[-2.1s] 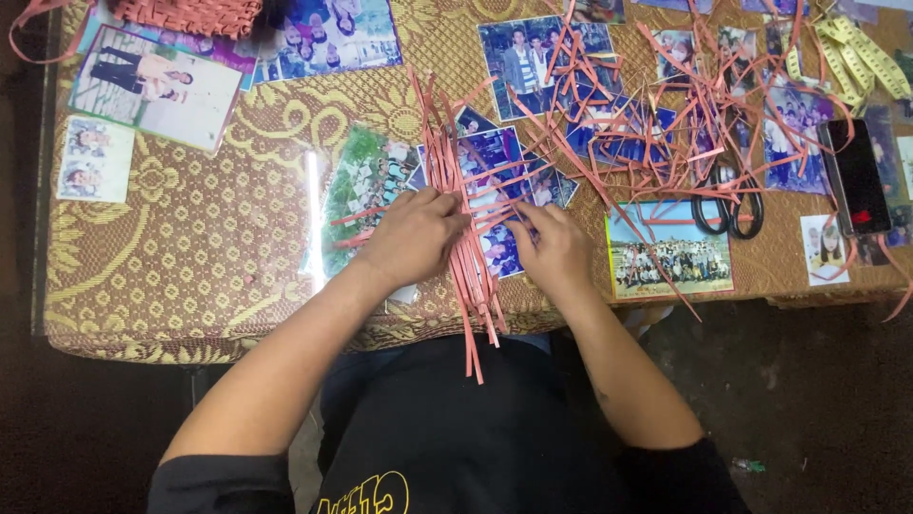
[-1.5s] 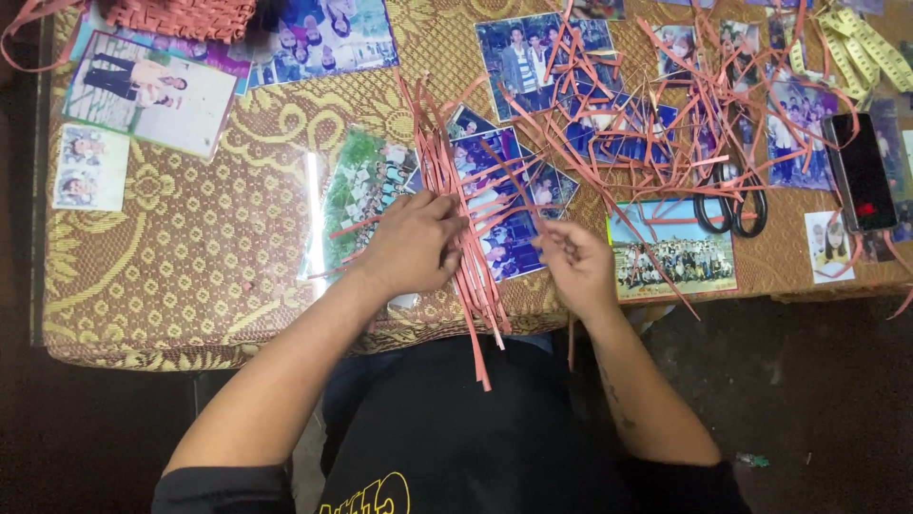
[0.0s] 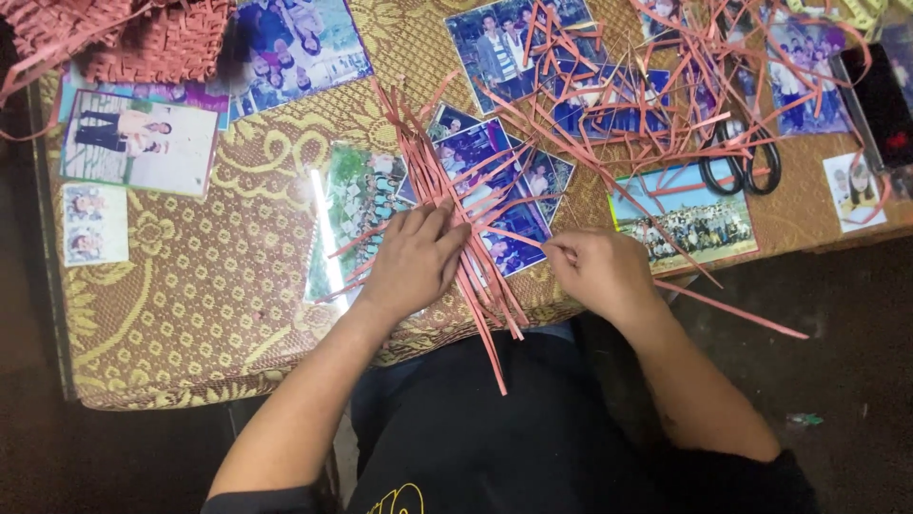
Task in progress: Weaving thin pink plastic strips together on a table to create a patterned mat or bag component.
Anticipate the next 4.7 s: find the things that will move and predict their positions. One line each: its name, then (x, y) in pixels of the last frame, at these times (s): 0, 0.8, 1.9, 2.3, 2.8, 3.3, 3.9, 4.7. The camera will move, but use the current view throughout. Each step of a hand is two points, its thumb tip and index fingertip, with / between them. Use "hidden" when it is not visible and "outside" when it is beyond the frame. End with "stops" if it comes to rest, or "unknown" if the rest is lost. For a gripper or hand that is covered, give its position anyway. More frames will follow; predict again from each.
long pink plastic strip: (642, 277) (664, 287) (615, 278) (602, 276) (602, 273) (604, 274) (608, 261) (585, 261)
right hand: (552, 256)/(550, 251) (559, 235)/(552, 225) (529, 234)/(518, 229) (519, 232)/(508, 231) (527, 234)/(518, 235) (523, 228)/(514, 229) (537, 212)/(526, 216) (509, 237)/(508, 231)

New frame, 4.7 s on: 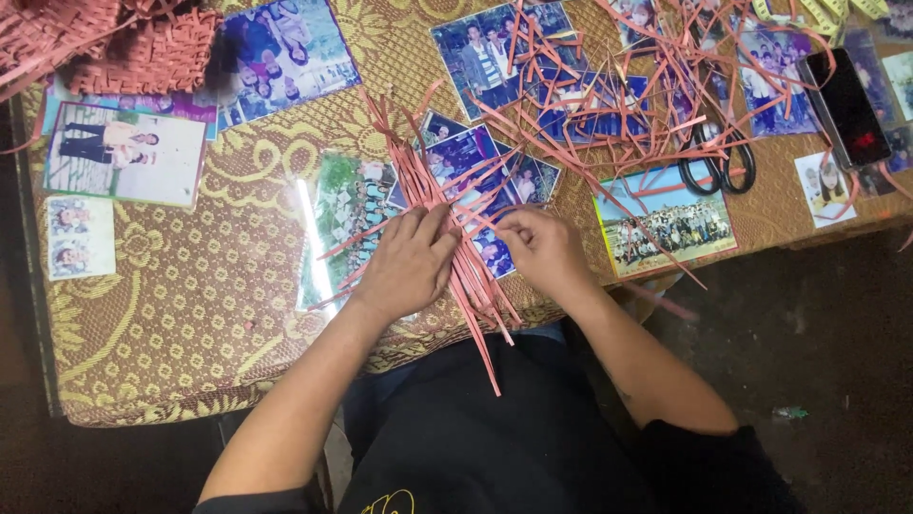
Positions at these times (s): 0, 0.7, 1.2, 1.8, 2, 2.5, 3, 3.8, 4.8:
long pink plastic strip: (573, 258) (539, 307) (516, 292) (523, 292) (525, 294) (533, 296) (530, 283) (532, 272) (536, 289)
left hand: (452, 253)/(452, 235) (452, 253)/(451, 238) (453, 253)/(450, 238) (454, 251)/(452, 239) (451, 251)/(458, 228) (449, 225)/(450, 221) (443, 201)/(441, 197) (459, 198)/(474, 183) (466, 206)/(465, 205)
right hand: (500, 237)/(499, 232) (483, 236)/(487, 227) (499, 264)/(495, 250) (494, 194)/(489, 187) (479, 199)/(478, 197) (463, 211)/(461, 204) (460, 217)/(459, 203) (477, 203)/(478, 206) (480, 198)/(478, 202)

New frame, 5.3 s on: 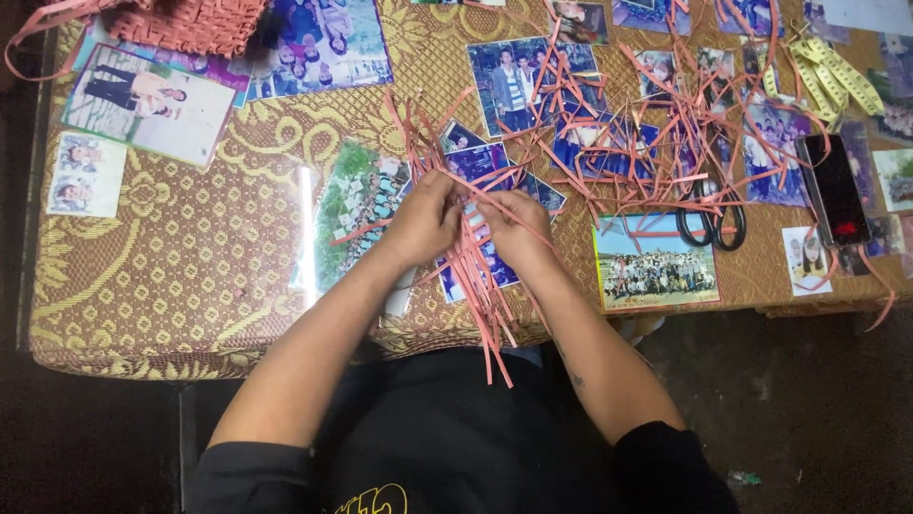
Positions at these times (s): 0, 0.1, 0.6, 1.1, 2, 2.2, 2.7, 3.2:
long pink plastic strip: (529, 300) (536, 310) (529, 307) (519, 302) (506, 277) (503, 272) (500, 257) (493, 243)
left hand: (458, 211)/(463, 198) (464, 219)/(473, 198) (473, 251)/(473, 233) stops
right hand: (479, 207)/(477, 202) (489, 213)/(483, 200) (519, 306)/(530, 276) (514, 288)/(507, 274) (513, 304)/(516, 287) (508, 288)/(505, 273) (509, 279)/(511, 256) (503, 268)/(494, 251)

